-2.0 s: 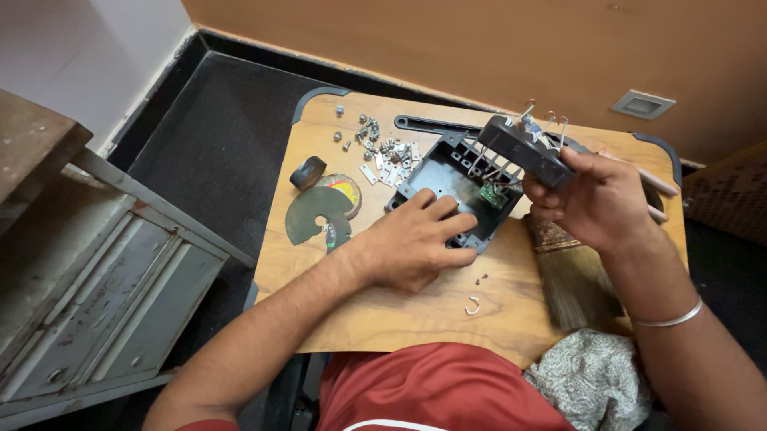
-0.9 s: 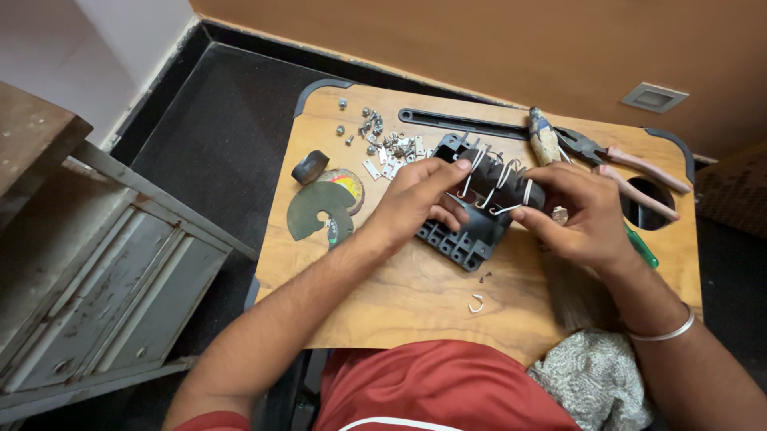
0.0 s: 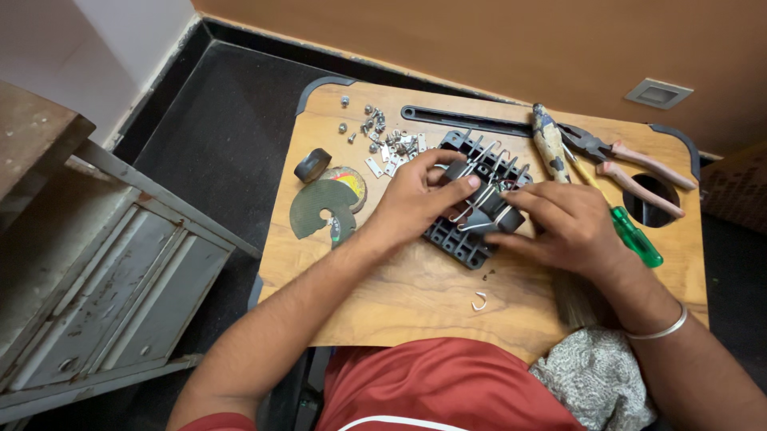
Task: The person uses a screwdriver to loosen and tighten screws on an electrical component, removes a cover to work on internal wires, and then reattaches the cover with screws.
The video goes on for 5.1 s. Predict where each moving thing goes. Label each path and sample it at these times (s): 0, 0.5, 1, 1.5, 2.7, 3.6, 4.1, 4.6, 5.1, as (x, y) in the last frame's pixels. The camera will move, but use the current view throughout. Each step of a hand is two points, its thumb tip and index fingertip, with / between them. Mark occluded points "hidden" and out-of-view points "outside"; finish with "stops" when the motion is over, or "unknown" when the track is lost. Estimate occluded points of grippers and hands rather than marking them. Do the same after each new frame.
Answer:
black plastic electrical housing: (477, 201) (477, 201) (477, 201) (477, 201) (477, 201) (460, 202) (460, 203) (462, 206) (473, 211)
black coil assembly with white wires: (484, 198) (448, 194) (441, 203) (440, 199) (441, 201) (441, 205) (439, 206) (439, 203) (421, 198)
left hand: (473, 180)/(469, 162) (454, 165)/(448, 156) (448, 182)/(440, 170) (446, 177)/(438, 161) (442, 166)/(438, 177) (443, 169)/(439, 174) (440, 168)/(436, 175) (438, 165)/(437, 174) (423, 155)/(431, 158)
right hand: (494, 236)/(512, 197) (544, 175)/(543, 169) (513, 191)/(511, 177) (485, 204)/(495, 184) (521, 198)/(540, 179) (489, 203)/(523, 164) (533, 211)/(531, 168) (515, 227)/(496, 156) (518, 243)/(521, 168)

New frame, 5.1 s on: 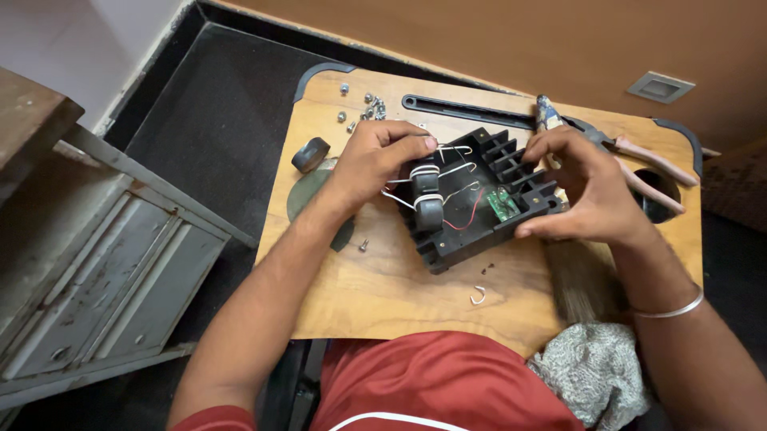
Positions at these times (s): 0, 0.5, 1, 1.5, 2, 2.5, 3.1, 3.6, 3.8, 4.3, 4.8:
black plastic electrical housing: (479, 201) (493, 202) (489, 190) (505, 220) (512, 225) (511, 235) (512, 230) (512, 209) (511, 193) (495, 178) (478, 178)
black coil assembly with white wires: (425, 187) (423, 167) (427, 161) (440, 185) (443, 180) (457, 183) (456, 184) (455, 180) (459, 159) hidden hidden
green-handled screwdriver: (636, 229) (636, 229) (636, 229) (636, 229) (636, 229) (636, 229) (636, 229) (636, 229) (636, 229) (636, 229) (638, 212)
left hand: (428, 142)/(436, 147) (422, 118)/(440, 136) (429, 128)/(428, 144) (464, 206)/(466, 171) (454, 178)/(463, 166) (436, 194)/(466, 164) (465, 196)/(477, 168) (411, 239)/(467, 176) (466, 245)/(463, 163) (462, 194)/(451, 142) (450, 169)/(421, 125)
right hand: (524, 234)/(529, 158) (541, 165)/(539, 165) (538, 133)/(524, 146) (568, 187)/(551, 181) (583, 210)/(564, 192) (576, 234)/(567, 207) (579, 213)/(569, 200) (582, 163)/(564, 186) (573, 136)/(555, 161) (647, 127)/(649, 122) (621, 230)/(629, 205)

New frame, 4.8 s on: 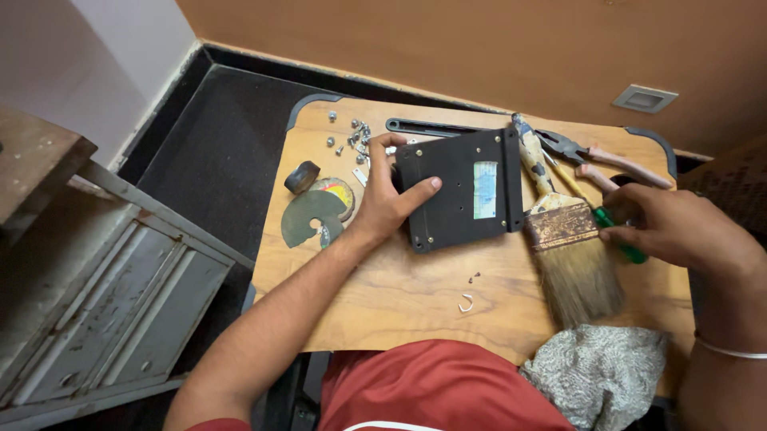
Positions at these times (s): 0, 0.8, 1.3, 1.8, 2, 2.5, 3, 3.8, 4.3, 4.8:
black plastic electrical housing: (460, 189) (468, 204) stops
green-handled screwdriver: (596, 211) (729, 162) (654, 132) (659, 137) (641, 160) (632, 131) (626, 118) (640, 111) (605, 117) (612, 102)
left hand: (434, 182)/(407, 142) (439, 193)/(430, 151) stops
right hand: (606, 233)/(613, 209) outside outside/(733, 103) outside/(724, 133) outside/(678, 185) outside/(692, 139) (766, 47)/(686, 110) (765, 31)/(674, 99) (647, 22)/(646, 80) (628, 72)/(641, 63)

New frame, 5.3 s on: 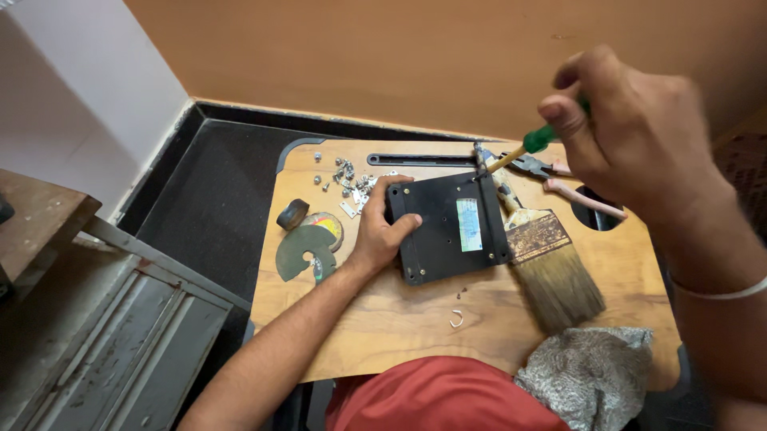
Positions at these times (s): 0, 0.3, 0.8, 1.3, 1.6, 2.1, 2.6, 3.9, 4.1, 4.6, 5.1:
green-handled screwdriver: (535, 142) (534, 138) (540, 136) (541, 134) (548, 136) (548, 138) (550, 137) (538, 138) (547, 138) (546, 129) (545, 126)
right hand: (539, 97)/(568, 78) (566, 126)/(561, 93) (571, 114)/(575, 75) (575, 131)/(573, 72) (581, 104)/(608, 88) (583, 113)/(598, 77) (582, 109)/(642, 113) (548, 146)/(567, 113) (560, 110)/(599, 87) (568, 90)/(595, 61) (575, 83)/(586, 44)

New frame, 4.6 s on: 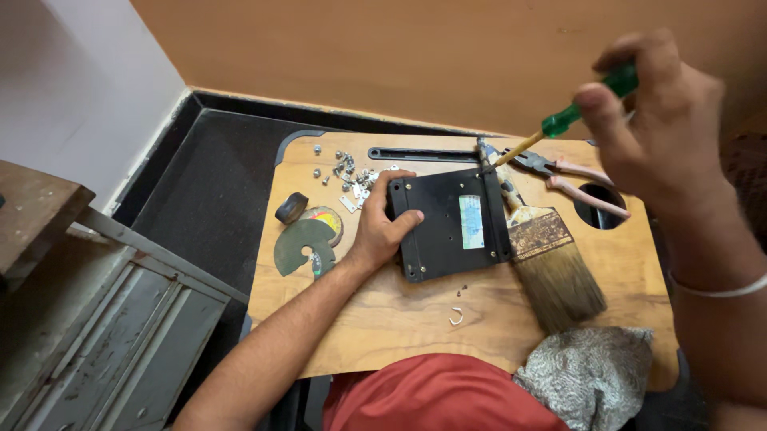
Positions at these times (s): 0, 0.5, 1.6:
right hand: (579, 86)/(608, 57) (587, 79)/(601, 39) (568, 100)/(585, 76)

